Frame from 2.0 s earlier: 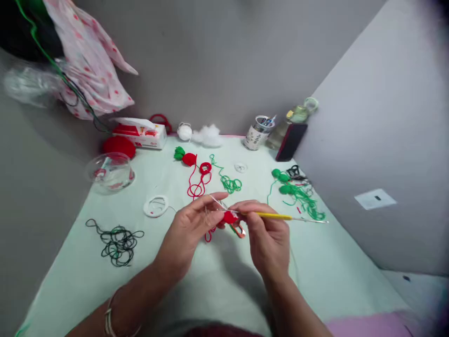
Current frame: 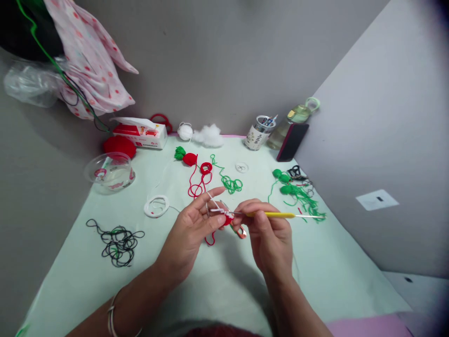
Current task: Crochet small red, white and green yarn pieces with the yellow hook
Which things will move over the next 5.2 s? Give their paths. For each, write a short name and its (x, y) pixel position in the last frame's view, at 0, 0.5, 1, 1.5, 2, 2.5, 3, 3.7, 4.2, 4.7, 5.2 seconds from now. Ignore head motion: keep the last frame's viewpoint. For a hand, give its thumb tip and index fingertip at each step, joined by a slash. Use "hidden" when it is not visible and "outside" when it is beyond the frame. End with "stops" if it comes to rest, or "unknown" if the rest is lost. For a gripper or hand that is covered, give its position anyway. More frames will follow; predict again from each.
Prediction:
yellow crochet hook: (274, 214) (285, 247) (280, 252) (281, 247) (277, 213) (271, 206) (271, 204) (275, 207) (274, 211) (277, 211) (280, 213)
small red and white crochet piece: (227, 219) (223, 220) (222, 219) (224, 220) (233, 218) (230, 221) (238, 221) (235, 227) (229, 240) (230, 232) (228, 230)
white yarn strand: (213, 200) (211, 202) (210, 200) (210, 200) (210, 207) (205, 199) (206, 200) (210, 196) (209, 212) (207, 206) (208, 208)
left hand: (227, 212)/(225, 188) (223, 208)/(219, 191) (224, 209)/(219, 189) (226, 210)/(219, 191) (236, 216)/(225, 186) (222, 201)/(221, 188) (231, 217)/(221, 179) (210, 198)/(225, 188) (227, 208)/(240, 203) (228, 217)/(229, 194) (224, 217)/(229, 202)
right hand: (257, 211)/(244, 212) (255, 232)/(237, 222) (251, 233)/(234, 223) (252, 228)/(233, 221) (263, 207)/(250, 210) (264, 202)/(252, 211) (268, 201)/(256, 210) (267, 205)/(253, 217) (263, 216)/(247, 226) (265, 212)/(250, 222) (264, 215)/(250, 223)

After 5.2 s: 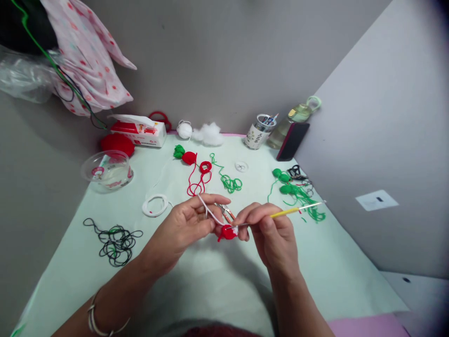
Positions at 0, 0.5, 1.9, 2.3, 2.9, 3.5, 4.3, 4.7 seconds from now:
yellow crochet hook: (281, 213) (280, 210) (287, 231) (274, 269) (257, 286) (266, 266) (262, 209) (268, 206)
small red and white crochet piece: (228, 231) (228, 226) (230, 226) (224, 222) (226, 219) (226, 219) (240, 216) (249, 215)
white yarn strand: (207, 208) (203, 212) (203, 206) (202, 207) (205, 205) (206, 206) (209, 202) (168, 196)
left hand: (223, 218)/(229, 202) (232, 227)/(232, 201) (225, 215)/(223, 191) (223, 213)/(223, 191) (231, 216)/(222, 188) (232, 222)/(211, 178) (236, 220)/(226, 193) (171, 180)/(168, 184)
right hand: (265, 216)/(250, 223) (265, 210)/(250, 216) (259, 225)/(243, 226) (238, 238)/(225, 233) (228, 237)/(221, 235) (235, 233)/(225, 224) (246, 208)/(240, 209) (252, 206)/(247, 209)

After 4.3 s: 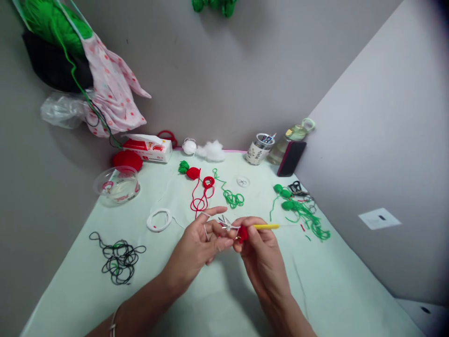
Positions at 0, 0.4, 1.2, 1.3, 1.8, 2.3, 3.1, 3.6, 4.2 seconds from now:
yellow crochet hook: (263, 227) (268, 223) (273, 241) (273, 247) (273, 267) (273, 248) (285, 256) (267, 275) (281, 232)
small red and white crochet piece: (242, 233) (250, 232) (239, 240) (237, 240) (235, 237) (236, 239) (232, 238) (235, 239) (228, 235)
white yarn strand: (213, 218) (174, 212) (166, 211) (215, 213) (221, 215) stops
left hand: (239, 237)/(228, 209) (178, 196)/(174, 199) (221, 243)/(222, 244) (227, 235)/(229, 218) (239, 232)/(230, 206) (242, 235)/(232, 206) (234, 229)/(232, 209) (241, 234)/(234, 209) (232, 227)/(232, 211)
right hand: (248, 225)/(243, 226) (253, 223)/(249, 226) (247, 234)/(241, 233) (245, 236)/(237, 234) (242, 243)/(232, 236) (247, 238)/(238, 235) (255, 242)/(245, 234) (238, 243)/(231, 234) (259, 228)/(249, 228)

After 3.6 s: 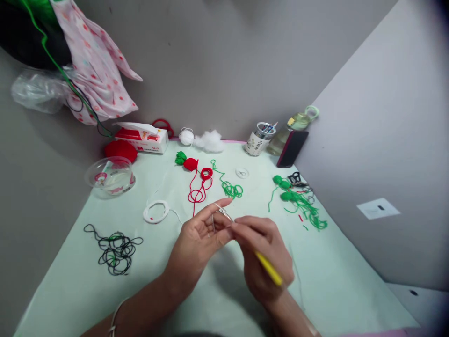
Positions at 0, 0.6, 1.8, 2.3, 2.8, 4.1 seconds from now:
yellow crochet hook: (267, 266) (281, 223) (286, 220) (290, 265) (271, 286) (290, 234)
left hand: (240, 225)/(232, 200) (230, 219)/(231, 202) (235, 226)/(235, 207) (235, 224)/(232, 204) (236, 223)/(234, 204) (230, 222)/(227, 221)
right hand: (237, 234)/(229, 226) (259, 219)/(248, 219) (264, 220)/(252, 223) (255, 243)/(239, 238) (241, 243)/(235, 235) (264, 227)/(253, 226)

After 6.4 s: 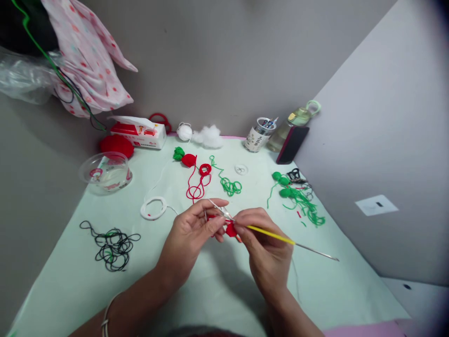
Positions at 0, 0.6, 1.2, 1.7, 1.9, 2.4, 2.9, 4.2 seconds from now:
yellow crochet hook: (270, 234) (272, 239) (271, 229) (272, 220) (271, 216) (283, 226) (289, 232) (271, 276)
left hand: (226, 214)/(229, 205) (226, 214)/(230, 202) (237, 228)/(231, 196) (236, 221)/(233, 201) (234, 221)/(234, 202) (236, 222)/(235, 206) (232, 222)/(234, 204) (225, 216)/(225, 206)
right hand: (235, 224)/(235, 224) (236, 226)/(235, 226) (238, 221)/(240, 221) (248, 217)/(240, 217) (260, 213)/(246, 217) (261, 218)/(250, 219) (262, 226)/(249, 228) (237, 237)/(226, 230)

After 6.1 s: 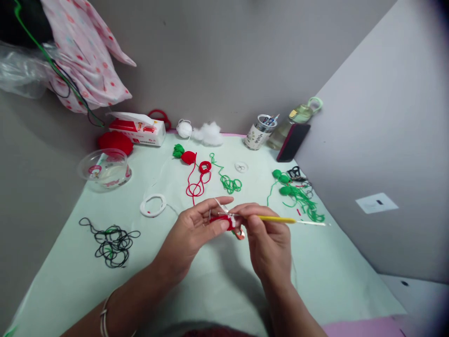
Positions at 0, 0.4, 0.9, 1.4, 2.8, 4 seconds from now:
yellow crochet hook: (274, 219) (272, 217) (267, 206) (270, 208) (285, 268) (266, 276)
white yarn strand: (220, 205) (218, 202) (222, 206) (220, 204) (216, 203) (210, 206)
left hand: (232, 219)/(233, 201) (234, 217)/(230, 191) (234, 222)/(236, 201) (235, 220)/(231, 196) (229, 217)/(227, 194) (221, 214)/(219, 204)
right hand: (248, 214)/(238, 214) (250, 216)/(240, 216) (258, 207)/(247, 215) (257, 205)/(247, 210) (249, 238)/(232, 232) (234, 238)/(226, 228)

